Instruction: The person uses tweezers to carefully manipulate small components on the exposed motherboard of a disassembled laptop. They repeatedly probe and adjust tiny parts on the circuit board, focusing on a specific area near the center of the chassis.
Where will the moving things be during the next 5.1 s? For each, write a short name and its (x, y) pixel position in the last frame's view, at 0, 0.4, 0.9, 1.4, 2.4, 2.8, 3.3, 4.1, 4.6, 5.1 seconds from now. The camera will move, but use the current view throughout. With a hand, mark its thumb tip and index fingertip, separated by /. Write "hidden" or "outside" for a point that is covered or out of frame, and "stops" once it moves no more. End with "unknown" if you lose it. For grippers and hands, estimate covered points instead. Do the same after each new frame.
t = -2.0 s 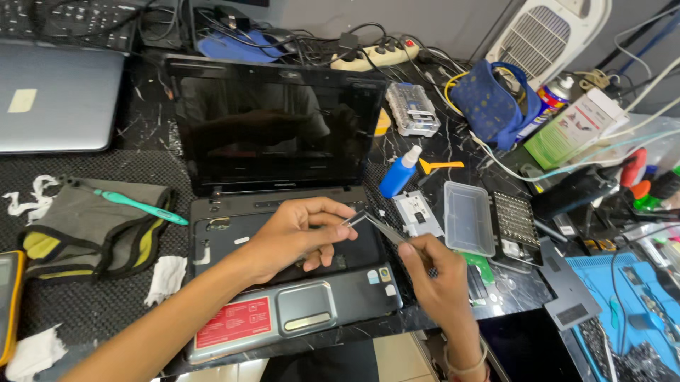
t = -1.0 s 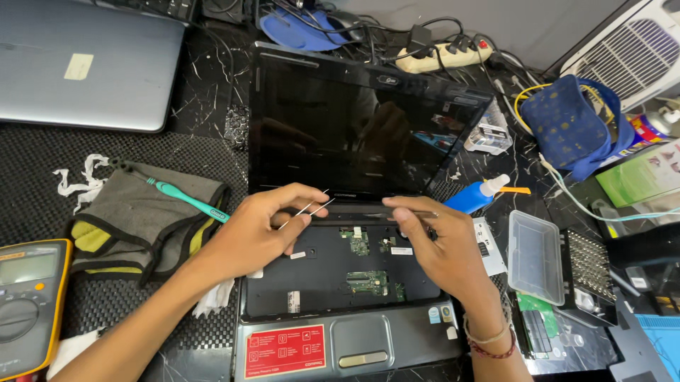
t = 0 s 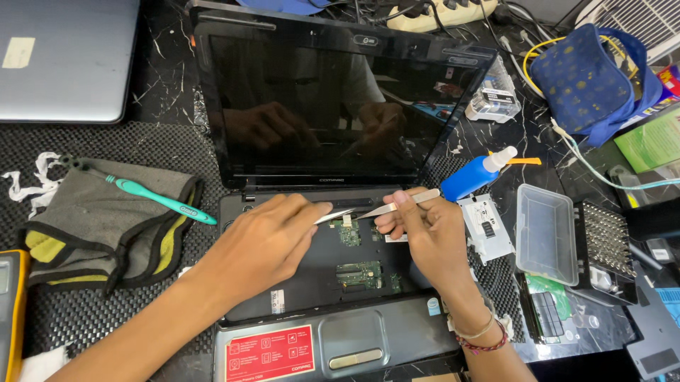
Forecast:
metal tweezers with curved tips: (321, 219) (316, 216) (305, 227) (299, 227) (292, 226) (293, 225) (294, 224) (293, 223) (292, 218) (292, 215)
left hand: (307, 226)/(327, 212) (309, 225)/(314, 220) (312, 228)/(317, 230) (307, 229)/(323, 229) (300, 227)/(312, 224) (302, 229)/(313, 225) (299, 226)/(313, 223) (298, 232)/(313, 224) (296, 224)/(309, 223) (294, 222)/(307, 223)

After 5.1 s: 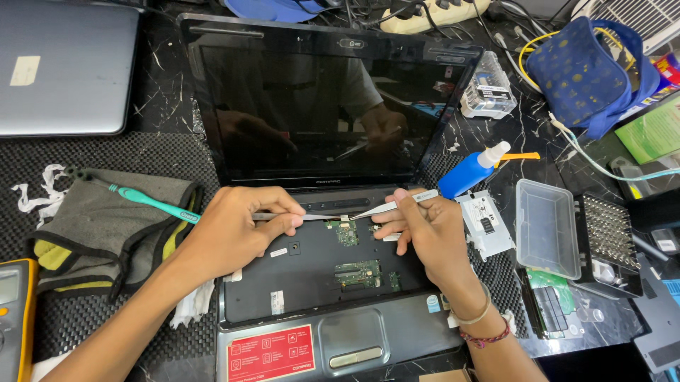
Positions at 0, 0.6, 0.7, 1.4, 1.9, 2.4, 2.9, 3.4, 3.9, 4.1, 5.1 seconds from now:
left hand: (290, 224)/(302, 224) (288, 223)/(302, 223) (289, 223)/(302, 224) (294, 224)/(303, 225) (290, 221)/(297, 228) (292, 221)/(298, 225) (293, 227)/(299, 217) (297, 217)/(303, 225) (300, 213)/(302, 221) (300, 212)/(302, 221) (299, 206)/(300, 219)
right hand: (400, 195)/(384, 206) (396, 193)/(382, 205) (396, 193)/(382, 203) (390, 198)/(378, 206) (385, 202)/(374, 208) (382, 209)/(372, 212) (393, 202)/(379, 208) (398, 195)/(383, 205) stops

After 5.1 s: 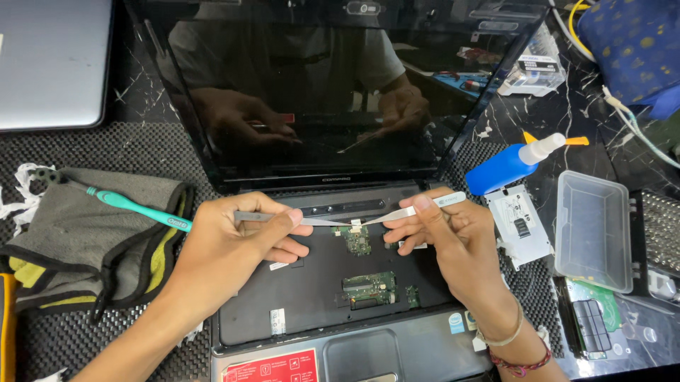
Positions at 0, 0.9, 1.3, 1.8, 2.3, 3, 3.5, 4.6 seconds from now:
straight metal tweezers: (415, 209) (414, 210) (413, 213) (414, 216) (413, 216) (414, 222) (407, 225) (452, 202)
left hand: (300, 214)/(301, 229) (300, 217)/(302, 240) (300, 217)/(300, 243) (302, 218)/(301, 241) (300, 217)/(299, 240) (301, 219)/(299, 246) (301, 220)/(298, 247) (286, 208)/(283, 245)
right hand: (417, 200)/(398, 210) (415, 199)/(395, 210) (414, 205)/(396, 209) (412, 211)/(394, 213) (414, 209)/(398, 213) (413, 217)/(397, 225) (406, 224)/(393, 223) (422, 210)/(434, 187)

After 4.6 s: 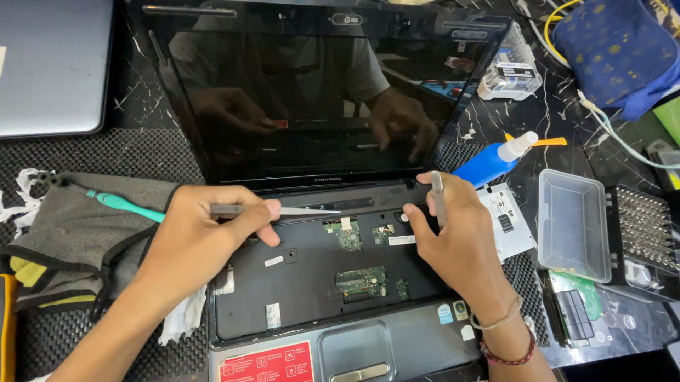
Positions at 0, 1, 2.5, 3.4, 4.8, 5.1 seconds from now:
straight metal tweezers: (438, 198) (438, 201) (436, 201) (407, 210) (400, 213) (395, 228)
left hand: (280, 204)/(278, 239) (280, 206)/(283, 240) (275, 214)/(267, 257) (288, 215)/(284, 248) (290, 215)/(289, 240) (290, 215)/(285, 243)
right hand: (410, 207)/(421, 184) (420, 210)/(433, 210) (419, 214)/(419, 190) (415, 201)/(404, 201) (400, 204)/(395, 210) (400, 228)/(398, 222)

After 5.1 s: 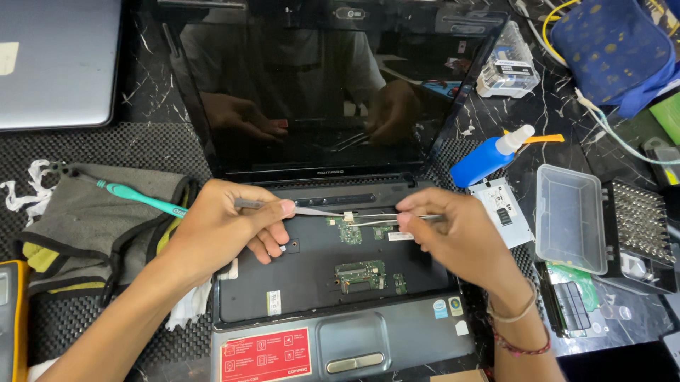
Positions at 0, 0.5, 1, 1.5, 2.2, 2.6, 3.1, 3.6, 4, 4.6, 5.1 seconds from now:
right hand: (401, 218)/(398, 212) (396, 222)/(398, 228) (388, 219)/(395, 236) (388, 218)/(394, 236) (385, 220)/(395, 237) (386, 220)/(402, 237) (386, 219)/(400, 238) (385, 223)/(398, 242) (382, 227)/(402, 244) (384, 225)/(398, 241) (385, 220)/(396, 239)

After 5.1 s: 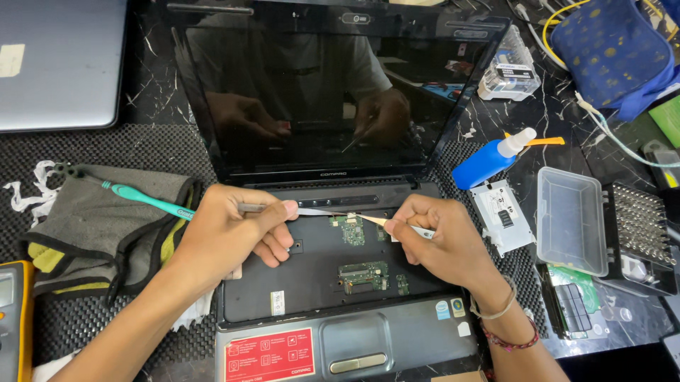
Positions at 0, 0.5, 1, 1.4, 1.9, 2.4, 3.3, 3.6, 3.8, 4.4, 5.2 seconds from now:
right hand: (388, 221)/(398, 240) (389, 222)/(400, 241) (389, 222)/(400, 241) (389, 222)/(399, 242) (399, 223)/(389, 234) (397, 225)/(389, 236) (400, 228)/(393, 239) (398, 228)/(392, 239) (399, 227)/(392, 238) (396, 228)/(394, 242) (387, 232)/(405, 249)

